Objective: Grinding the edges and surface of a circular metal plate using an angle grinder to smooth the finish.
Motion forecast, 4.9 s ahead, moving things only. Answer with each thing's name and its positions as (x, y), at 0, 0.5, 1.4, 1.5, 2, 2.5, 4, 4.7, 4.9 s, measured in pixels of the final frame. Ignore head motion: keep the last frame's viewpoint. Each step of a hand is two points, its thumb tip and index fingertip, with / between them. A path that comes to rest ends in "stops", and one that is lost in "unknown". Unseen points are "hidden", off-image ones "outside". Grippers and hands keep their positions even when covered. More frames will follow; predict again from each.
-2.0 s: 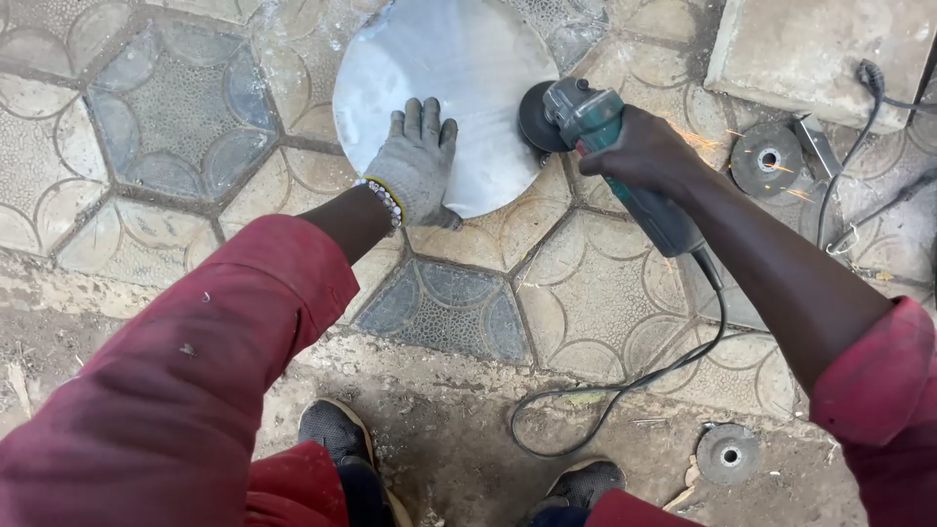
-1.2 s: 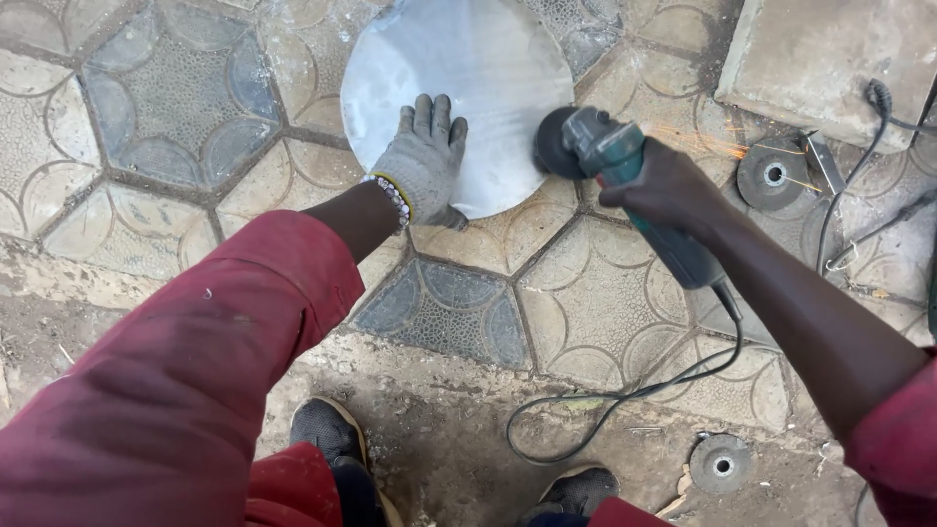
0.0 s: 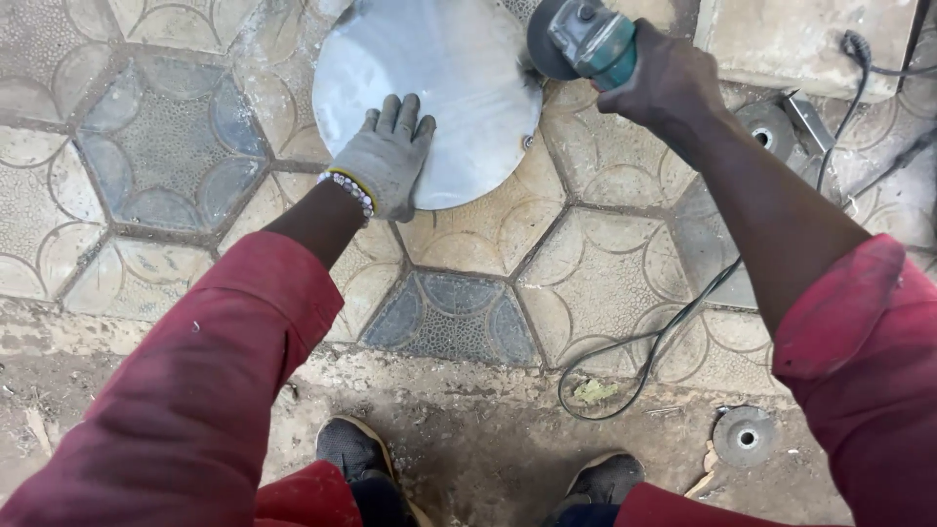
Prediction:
teal angle grinder: (609, 56) (583, 56) (591, 51) (588, 57) (594, 55) (592, 52) (585, 68) (596, 112) (585, 118)
left hand: (401, 218)/(429, 116) (452, 212)/(415, 112) stops
right hand: (592, 104)/(622, 44) (572, 108)/(600, 48) (578, 104)/(612, 41) (578, 111)/(606, 47) (582, 100)/(610, 42) (579, 104)/(612, 43) (575, 118)/(595, 55) (590, 164)/(606, 100) (584, 170)/(590, 109)

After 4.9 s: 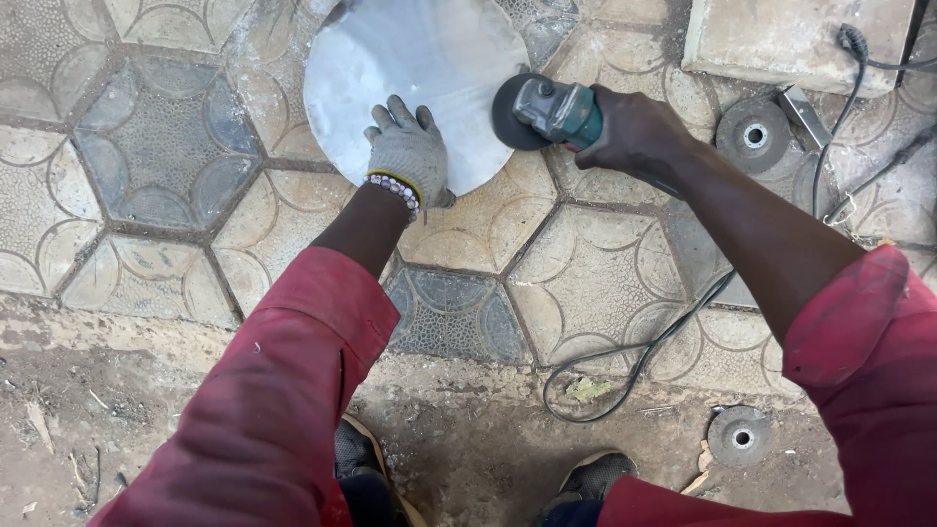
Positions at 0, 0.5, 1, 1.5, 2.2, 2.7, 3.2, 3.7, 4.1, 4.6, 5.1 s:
right hand: (577, 169)/(583, 108) (572, 164)/(586, 103) (569, 160)/(588, 96) (562, 160)/(580, 99) (559, 157)/(584, 97) (566, 157)/(593, 97) (562, 163)/(588, 102) (568, 162)/(591, 99) (563, 163)/(586, 104) (561, 155)/(586, 96) (559, 166)/(581, 106)

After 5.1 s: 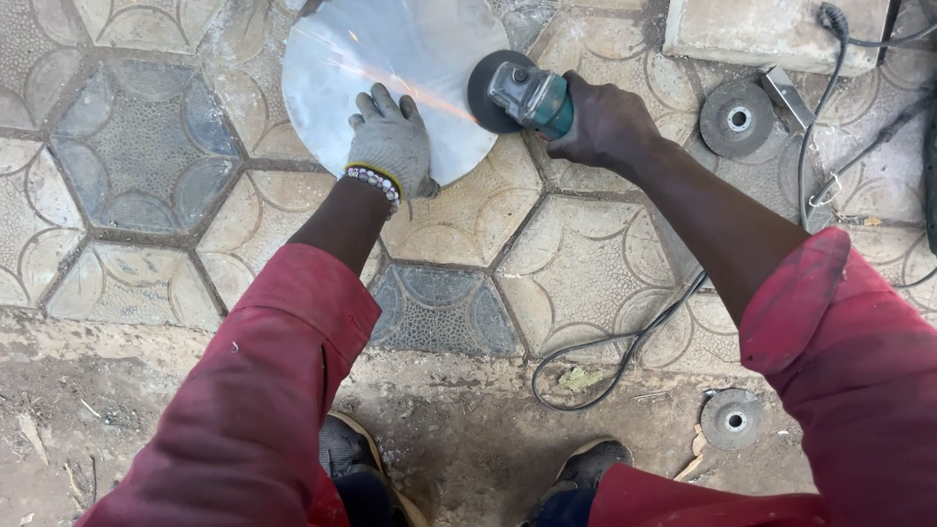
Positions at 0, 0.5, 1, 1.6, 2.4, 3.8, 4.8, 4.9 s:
teal angle grinder: (546, 105) (555, 96) (547, 103) (544, 102) (552, 93) (556, 88) (548, 99) (547, 101)
right hand: (544, 156)/(564, 95) (552, 148)/(577, 88) (544, 155)/(565, 92) (540, 153)/(563, 92) (549, 144)/(575, 83) (551, 143)/(579, 80) (548, 150)/(564, 86) (547, 153)/(561, 87)

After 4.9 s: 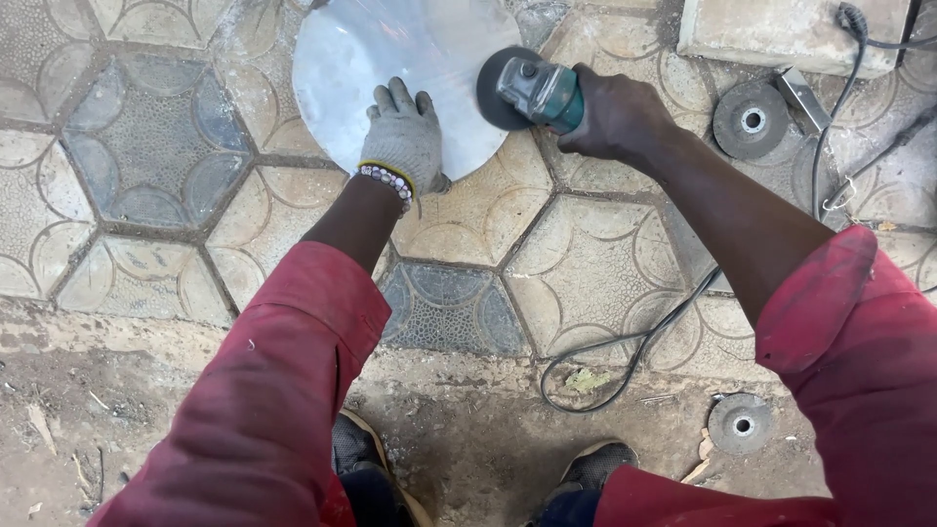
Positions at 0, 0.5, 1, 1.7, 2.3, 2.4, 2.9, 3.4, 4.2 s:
teal angle grinder: (558, 100) (567, 81) (614, 71) (558, 174) (565, 140) (566, 143) (576, 85) (568, 132) (574, 78)
left hand: (443, 190)/(420, 89) (445, 188)/(422, 88) (422, 194)/(414, 92) (393, 187)/(410, 111) stops
right hand: (557, 152)/(573, 86) (567, 133)/(589, 70) (592, 126)/(623, 60) (534, 213)/(571, 173) (534, 170)/(577, 135) (536, 180)/(578, 142) (545, 117)/(582, 75) (539, 159)/(576, 123) (537, 118)/(587, 74)

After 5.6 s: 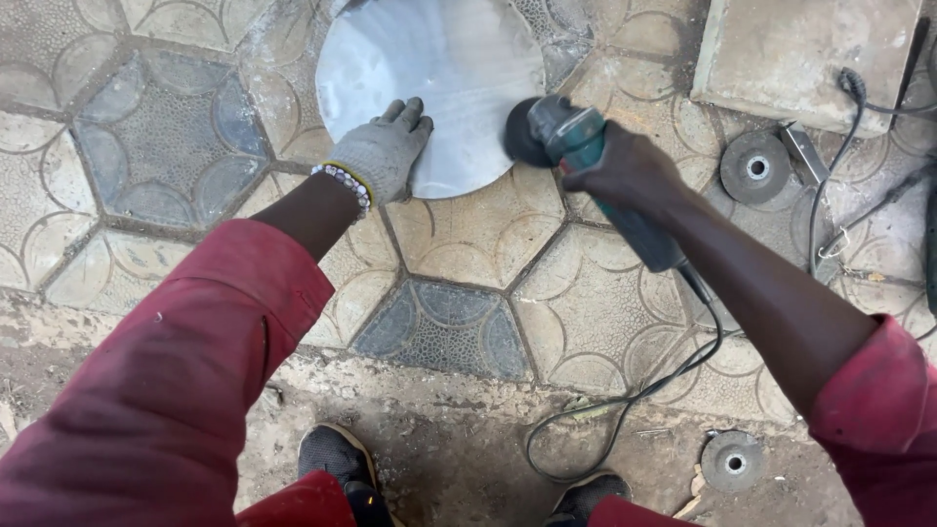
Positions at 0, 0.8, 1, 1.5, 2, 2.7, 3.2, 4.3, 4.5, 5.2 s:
teal angle grinder: (584, 154) (572, 146) (588, 152) (580, 177) (588, 192) (564, 151) (577, 166) (581, 135) (578, 158) (576, 177)
round metal plate: (430, 86) (431, 89) (433, 87) (456, 74) (444, 91) (422, 94) (423, 99) (423, 114) (424, 102) (422, 119)
left hand: (398, 193)/(427, 118) (401, 196)/(429, 116) (408, 199)/(433, 115) (452, 184)/(438, 130) (405, 181)/(410, 124) (427, 194)/(425, 128) (423, 208)/(424, 132) (422, 215)/(422, 134) stops
right hand: (560, 186)/(587, 142) (545, 178)/(574, 140) (555, 180)/(570, 163) (555, 201)/(578, 178) (560, 206)/(598, 192) (539, 173)/(575, 132) (561, 191)/(592, 162) (561, 162)/(596, 134) (560, 183)/(594, 155) (556, 203)/(589, 167)

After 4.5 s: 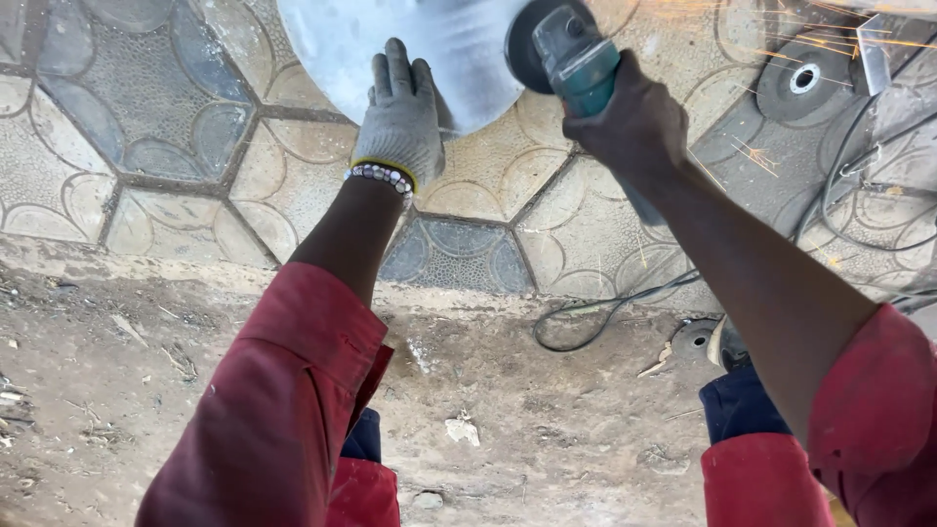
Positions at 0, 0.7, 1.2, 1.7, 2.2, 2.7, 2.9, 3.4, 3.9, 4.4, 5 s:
teal angle grinder: (589, 85) (584, 106) (559, 150) (553, 165) (563, 140) (561, 152) (580, 95) (599, 107) (631, 116) (622, 308) (628, 309)
round metal plate: (410, 23) (410, 41) (423, 50) (424, 44) (420, 39) (419, 35) (418, 43) (415, 32) (412, 35) (401, 27) (410, 8)
left hand: (421, 161)/(415, 55) (420, 159)/(419, 59) (426, 156)/(420, 53) (428, 148)/(420, 59) (414, 161)/(417, 60) (409, 158)/(418, 59) (410, 161)/(415, 58) (415, 160)/(417, 65) (433, 172)/(419, 63) (379, 139)/(303, 105) (321, 90)/(354, 103)
right hand: (566, 117)/(607, 79) (560, 139)/(601, 91) (538, 179)/(575, 144) (531, 188)/(569, 155) (542, 167)/(577, 133) (545, 182)/(577, 144) (555, 126)/(598, 78) (567, 143)/(611, 95) (575, 150)/(625, 96) (573, 329)/(614, 310) (580, 338)/(623, 308)

